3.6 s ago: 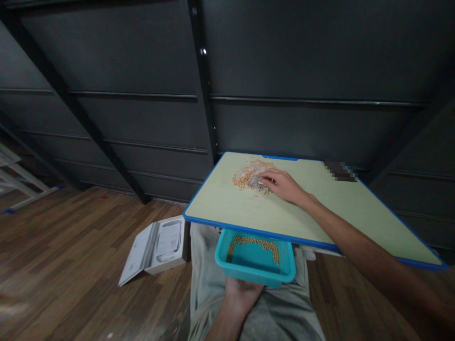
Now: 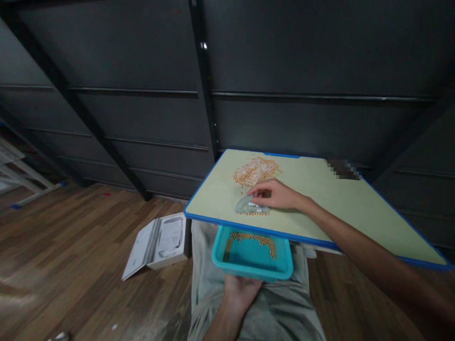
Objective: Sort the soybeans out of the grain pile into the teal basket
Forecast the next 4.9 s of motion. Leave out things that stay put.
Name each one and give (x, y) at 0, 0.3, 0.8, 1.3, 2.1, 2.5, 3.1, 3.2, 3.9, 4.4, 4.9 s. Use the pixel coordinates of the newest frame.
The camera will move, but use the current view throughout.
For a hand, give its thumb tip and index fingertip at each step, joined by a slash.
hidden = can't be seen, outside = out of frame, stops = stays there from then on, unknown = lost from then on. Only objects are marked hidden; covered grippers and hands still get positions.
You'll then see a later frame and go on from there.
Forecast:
teal plastic basket: (252, 253) (253, 253) (252, 253) (247, 253) (239, 252) (240, 251) (222, 246) (224, 246) (263, 252) stops
clear plastic protractor: (251, 206) (247, 217) (255, 189) (249, 189) (244, 200) (239, 199) (227, 203) (233, 195) (274, 189) (269, 215) (265, 212)
left hand: (240, 251)/(251, 243) (241, 251)/(251, 240) (239, 249)/(252, 241) (236, 250)/(246, 241) (232, 250)/(239, 237) (229, 249)/(237, 236) (212, 244)/(221, 231) (213, 244)/(223, 232) (248, 254)/(254, 245) (251, 254)/(258, 244) (250, 251)/(258, 243)
right hand: (254, 202)/(247, 198) (252, 216)/(244, 208) (256, 183)/(251, 179) (254, 186)/(249, 182) (250, 197)/(244, 192) (242, 196)/(238, 193) (230, 198)/(226, 195) (236, 193)/(232, 189) (278, 185)/(273, 183) (270, 211)/(266, 207) (266, 209)/(262, 204)

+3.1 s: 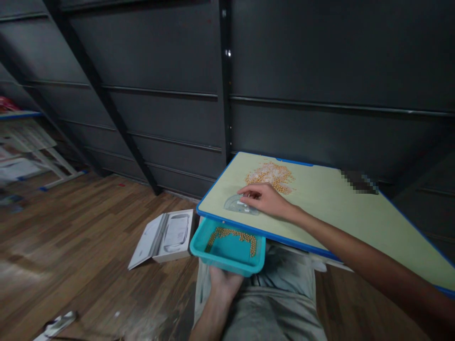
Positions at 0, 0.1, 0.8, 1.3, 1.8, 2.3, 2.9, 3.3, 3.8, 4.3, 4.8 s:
teal plastic basket: (229, 246) (231, 246) (269, 258) (273, 261) (272, 259) (270, 259) (266, 259) stops
clear plastic protractor: (239, 205) (246, 197) (286, 195) (280, 221) (277, 217) (252, 194) (261, 185) (263, 181) (263, 180) (262, 179) (259, 180)
left hand: (219, 243)/(228, 232) (220, 243)/(231, 233) (254, 258)/(261, 250) (257, 258)/(264, 249) (257, 255)/(265, 248) (253, 255)/(261, 245) stops
right hand: (243, 200)/(238, 196) (249, 195)/(245, 191) (291, 191)/(285, 189) (282, 217)/(278, 212) (277, 214)/(273, 209) (256, 192)/(253, 189) (266, 183)/(261, 181) (267, 181)/(262, 178) stops

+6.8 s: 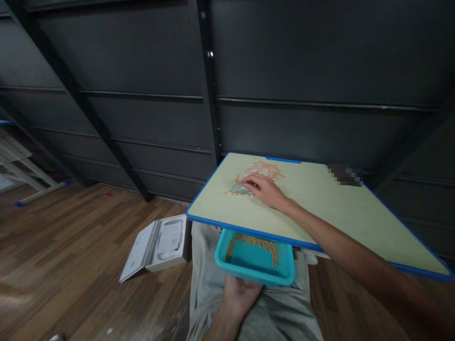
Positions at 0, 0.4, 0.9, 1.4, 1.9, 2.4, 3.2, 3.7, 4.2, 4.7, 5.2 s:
teal plastic basket: (255, 257) (243, 255) (236, 254) (237, 253) (221, 255) (222, 254) (256, 261) (250, 262) stops
clear plastic protractor: (241, 189) (240, 197) (237, 217) (241, 196) (221, 178) (219, 200) (265, 169) (259, 174) (255, 177) (254, 180) (253, 182)
left hand: (241, 253)/(251, 246) (230, 253)/(242, 242) (226, 253)/(236, 240) (226, 252)/(236, 238) (208, 256)/(223, 242) (210, 252)/(224, 237) (242, 259)/(252, 247) (241, 258)/(249, 245) (245, 257)/(253, 244) (243, 256)/(253, 245) (241, 256)/(252, 244)
right hand: (247, 186)/(241, 184) (245, 195)/(241, 192) (240, 216)/(238, 211) (243, 193)/(242, 190) (223, 176)/(222, 176) (224, 200)/(220, 198) (270, 165)/(270, 163) (264, 172)/(262, 171) (260, 175)/(256, 175) (258, 177)/(255, 177) (257, 179)/(253, 178)

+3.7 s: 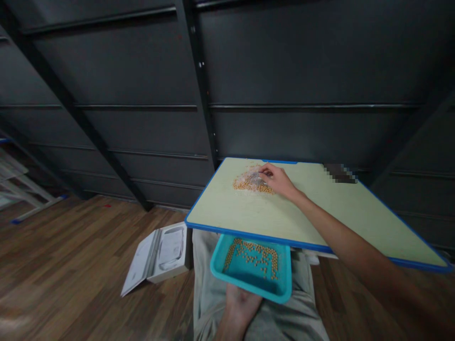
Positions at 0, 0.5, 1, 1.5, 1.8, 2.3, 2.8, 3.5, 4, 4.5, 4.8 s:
clear plastic protractor: (257, 177) (253, 181) (252, 183) (250, 186) (250, 187) (248, 190) (247, 191) (246, 192) (245, 194) (244, 196) (243, 198)
right hand: (261, 175)/(259, 174) (258, 179)/(254, 178) (256, 181)/(253, 180) (254, 183)/(251, 182) (254, 184)/(250, 183) (252, 186)/(247, 185) (251, 186)/(247, 185) (250, 188)/(247, 187) (248, 190)/(246, 189) (247, 193)/(245, 192) (247, 195)/(244, 192)

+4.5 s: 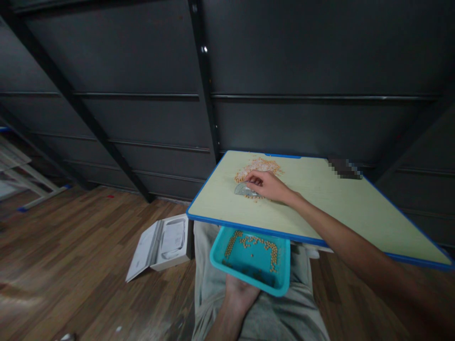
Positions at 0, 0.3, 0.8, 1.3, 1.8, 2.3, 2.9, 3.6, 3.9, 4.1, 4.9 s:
clear plastic protractor: (245, 189) (244, 192) (243, 189) (242, 194) (243, 198) (246, 212) (245, 192) (267, 187) (265, 191) (263, 192) (263, 208)
right hand: (248, 186)/(246, 185) (248, 188)/(245, 186) (248, 186)/(245, 184) (247, 190)/(243, 188) (246, 194)/(244, 192) (245, 208)/(246, 204) (246, 188)/(247, 186) (271, 182)/(269, 181) (269, 186)/(267, 185) (268, 188)/(266, 187) (263, 204)/(262, 201)

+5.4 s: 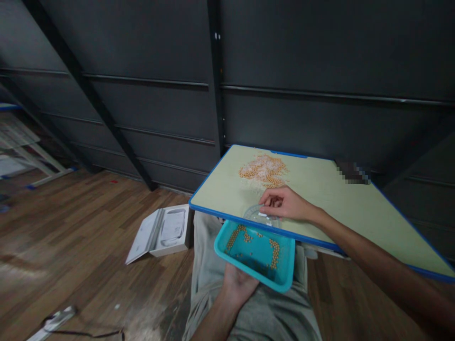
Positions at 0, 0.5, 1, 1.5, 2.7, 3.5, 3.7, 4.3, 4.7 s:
clear plastic protractor: (261, 216) (269, 183) (256, 197) (272, 173) (277, 176) (272, 181) (271, 182) (269, 185) (268, 187)
right hand: (262, 212)/(262, 208) (271, 182)/(269, 181) (262, 198)/(257, 193) (278, 174)/(274, 172) (282, 176)/(276, 171) (277, 179)/(271, 175) (276, 181)/(269, 177) (274, 183)/(267, 179) (273, 185)/(265, 180)

